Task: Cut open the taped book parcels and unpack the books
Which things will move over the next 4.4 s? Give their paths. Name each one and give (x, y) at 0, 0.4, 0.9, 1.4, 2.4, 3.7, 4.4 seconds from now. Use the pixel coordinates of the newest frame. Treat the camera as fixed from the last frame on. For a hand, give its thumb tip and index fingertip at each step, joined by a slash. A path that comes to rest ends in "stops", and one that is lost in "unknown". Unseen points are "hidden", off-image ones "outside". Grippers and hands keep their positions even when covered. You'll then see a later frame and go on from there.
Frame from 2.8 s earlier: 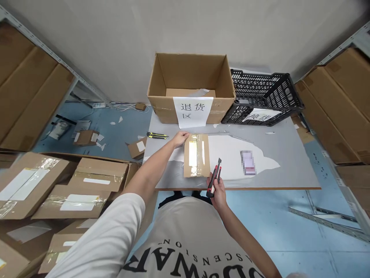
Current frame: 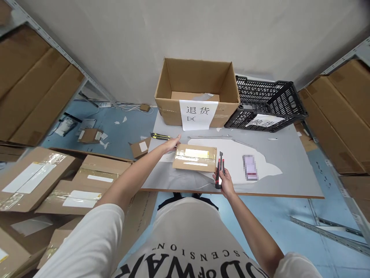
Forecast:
red and black utility knife: (220, 171) (226, 169) (226, 170) (229, 176) (234, 166) (221, 173) (221, 173)
left hand: (183, 135)/(183, 145) (193, 172)/(187, 148) (193, 173)/(185, 148) (193, 172)/(184, 147) (193, 171)/(184, 148) (196, 184)/(194, 164) (196, 188)/(194, 165)
right hand: (221, 170)/(220, 169) (226, 169)/(225, 166) (227, 170)/(224, 166) (229, 177)/(225, 171) (233, 173)/(236, 164) (203, 158)/(202, 147) (205, 153)/(204, 149)

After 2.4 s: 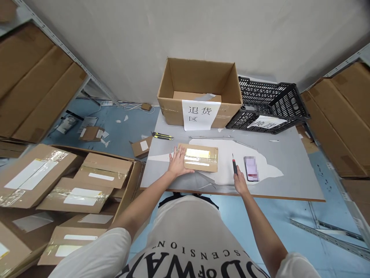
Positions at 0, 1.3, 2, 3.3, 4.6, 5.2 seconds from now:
red and black utility knife: (235, 167) (223, 174) stops
left hand: (194, 172)/(186, 148) (197, 185)/(196, 164) (197, 189)/(195, 165) (176, 169)/(182, 148) (191, 163)/(191, 162) (183, 174)/(174, 151)
right hand: (234, 174)/(237, 166) (204, 159)/(203, 148) (206, 153)/(205, 150) (206, 170)/(206, 162) (203, 161)/(201, 160) (216, 172)/(221, 152)

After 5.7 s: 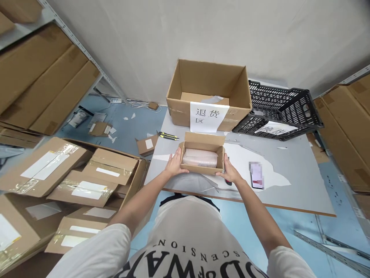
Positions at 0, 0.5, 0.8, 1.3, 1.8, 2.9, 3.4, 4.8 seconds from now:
small taped cardboard parcel: (202, 157) (201, 159) (199, 155) (200, 153) (200, 153) (198, 157) (203, 162) (198, 174)
book with American flag cover: (200, 158) (197, 157) (197, 157) (197, 158) (197, 158) (198, 157) (198, 156) (209, 155)
white foam sleeve: (200, 158) (197, 157) (197, 157) (197, 158) (197, 158) (197, 156) (197, 156) (221, 158)
left hand: (189, 173)/(181, 149) (192, 178)/(189, 153) (194, 176)/(190, 159) (195, 175)/(190, 161) (195, 175)/(190, 162) (195, 174)/(188, 160) (197, 175)/(191, 160) (198, 157)/(199, 151)
right hand: (217, 174)/(226, 154) (206, 163)/(208, 154) (206, 162)/(209, 155) (203, 161)/(210, 154) (203, 160)/(212, 154) (211, 159)/(214, 152) (208, 154)/(208, 151) (218, 164)/(216, 159)

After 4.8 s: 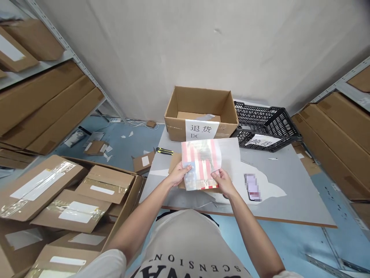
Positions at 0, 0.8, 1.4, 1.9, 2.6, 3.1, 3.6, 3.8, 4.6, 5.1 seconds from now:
book with American flag cover: (202, 164) (209, 165) (215, 165) (212, 164) (209, 166) (206, 162) (204, 158) (201, 153) (201, 164) (207, 162)
white foam sleeve: (210, 163) (178, 155) (150, 172) (154, 172) stops
left hand: (193, 166)/(194, 162) (165, 154)/(167, 154) (147, 186)/(144, 183) (164, 169)/(150, 156) (191, 162)/(194, 161) (191, 170)/(193, 165) (209, 179)/(206, 162) (205, 174)/(206, 162) (190, 171)/(191, 162) (196, 175)/(191, 161)
right hand: (212, 173)/(210, 168) (219, 170)/(217, 163) (225, 171)/(224, 164) (224, 169)/(220, 161) (242, 159)/(227, 153) (218, 172)/(215, 165) (213, 172)/(212, 163) (202, 179)/(202, 165) (215, 177)/(214, 167) (216, 176)/(215, 167)

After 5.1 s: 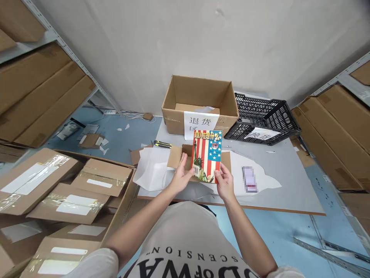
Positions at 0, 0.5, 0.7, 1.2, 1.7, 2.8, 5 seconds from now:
small taped cardboard parcel: (186, 159) (186, 159) (186, 159) (186, 159) (186, 159) (186, 159) (66, 123)
book with American flag cover: (206, 156) (196, 151) (196, 156) (197, 155) (213, 127) hidden hidden
white foam sleeve: (152, 168) (152, 168) (152, 168) (152, 168) (152, 168) (151, 163) (99, 146)
left hand: (195, 169)/(190, 155) (198, 171)/(197, 162) (191, 168)/(191, 161) (181, 161)/(188, 153) (172, 158)/(178, 152) (164, 167)/(164, 166) (85, 144)/(107, 142)
right hand: (216, 170)/(215, 161) (194, 184)/(194, 170) (201, 176)/(204, 163) (212, 167)/(209, 159) (225, 140)/(224, 133) (230, 114)/(231, 111) (136, 156)/(146, 142)

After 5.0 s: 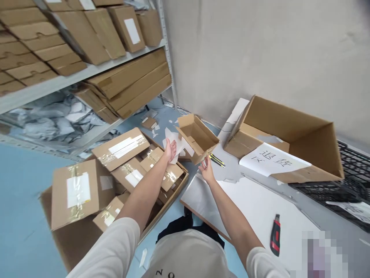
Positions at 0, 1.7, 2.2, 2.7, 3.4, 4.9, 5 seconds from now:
larger taped cardboard parcel with white label: (76, 192) (67, 197) (56, 202) outside (95, 195) (272, 226) (271, 223)
right hand: (198, 166)/(207, 154) (58, 162)/(68, 166) (52, 162)/(61, 173) (45, 168)/(52, 173) (147, 189)/(153, 168) (294, 253)/(291, 232) (291, 250)/(290, 230)

